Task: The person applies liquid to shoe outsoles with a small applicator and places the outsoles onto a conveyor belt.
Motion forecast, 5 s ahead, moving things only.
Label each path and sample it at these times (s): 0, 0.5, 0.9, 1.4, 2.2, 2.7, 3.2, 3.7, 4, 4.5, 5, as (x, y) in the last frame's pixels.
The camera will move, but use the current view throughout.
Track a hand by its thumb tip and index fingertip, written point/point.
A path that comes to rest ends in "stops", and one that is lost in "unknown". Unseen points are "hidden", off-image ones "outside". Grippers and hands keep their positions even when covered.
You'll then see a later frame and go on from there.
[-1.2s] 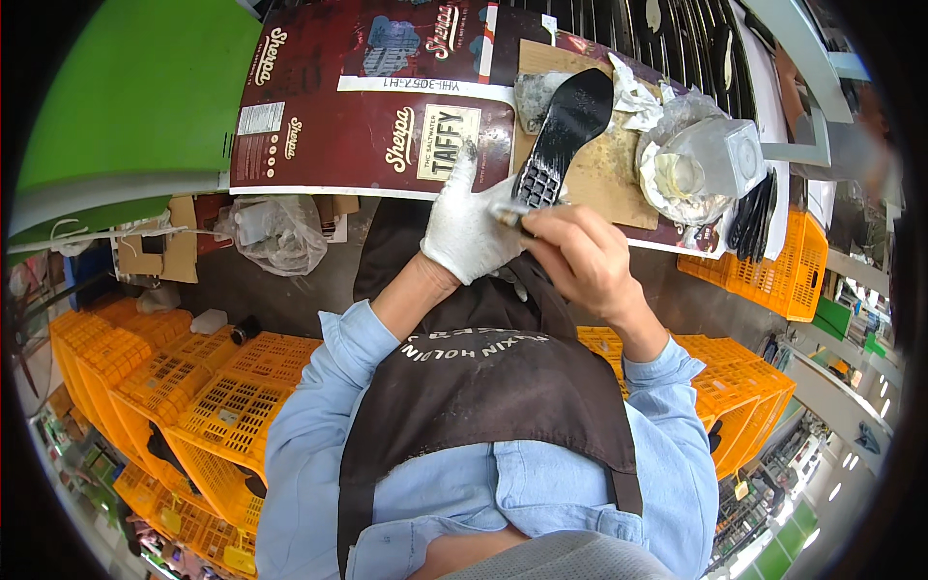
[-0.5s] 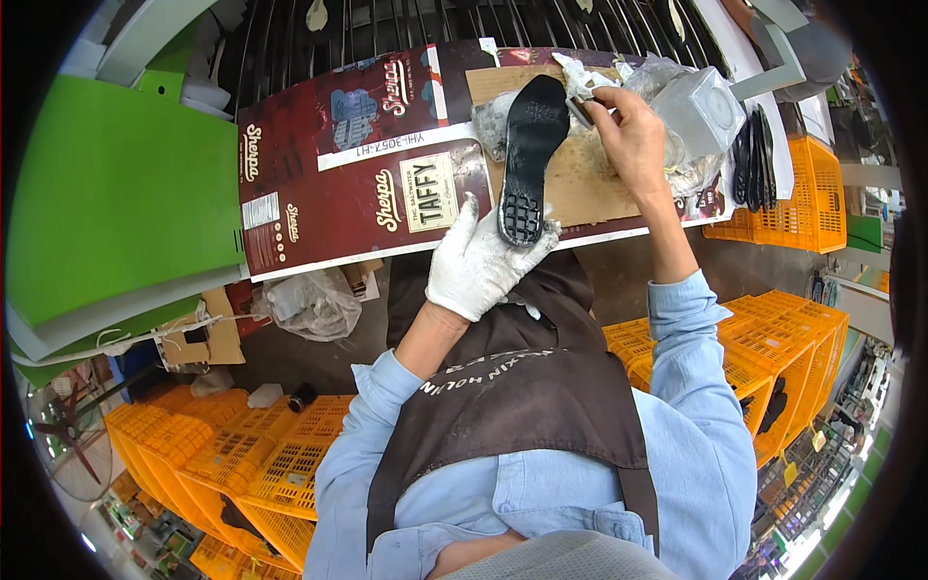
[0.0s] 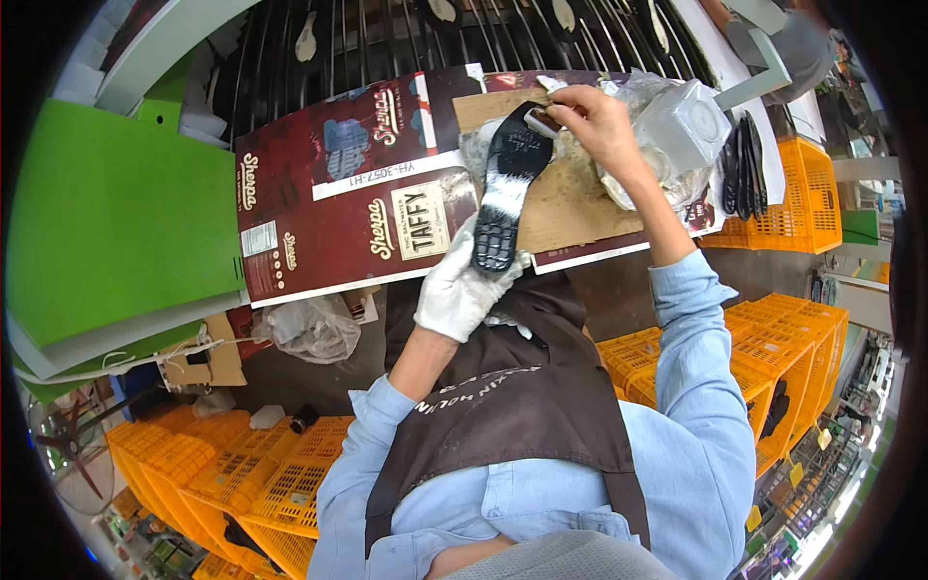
black shoe outsole: (508, 186) (494, 185) (475, 202) (473, 203) (487, 185) (505, 173) hidden hidden hidden hidden hidden
small applicator brush: (544, 120) (523, 106) (476, 175) (463, 188) (555, 87) (624, 132) (653, 198) (681, 159) (662, 169) (649, 167) (647, 173)
left hand: (465, 238)/(487, 214) (432, 234)/(459, 206) (432, 243)/(455, 205) (427, 233)/(453, 204) (426, 244)/(448, 208) (443, 271)/(470, 208) outside outside outside outside outside
right hand: (562, 101)/(564, 90) (534, 100)/(528, 89) (487, 140)/(479, 130) (471, 162)/(460, 154) (561, 78)/(561, 72) (640, 130)/(642, 120) (666, 201)/(667, 189) (695, 161)/(698, 150) (671, 168)/(677, 157) (647, 173)/(652, 164) (704, 254)/(714, 221)

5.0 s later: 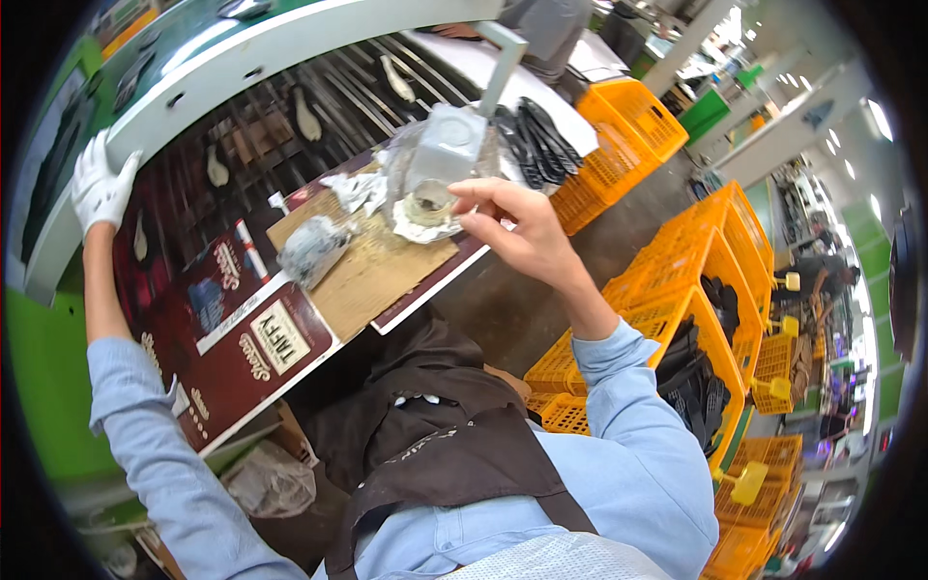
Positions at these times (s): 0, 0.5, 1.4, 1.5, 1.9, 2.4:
right hand: (468, 224)/(457, 194) (642, 423)/(659, 466) (443, 356)/(439, 356) (448, 336)/(444, 334) (422, 250)/(424, 242) (263, 74)/(271, 65)

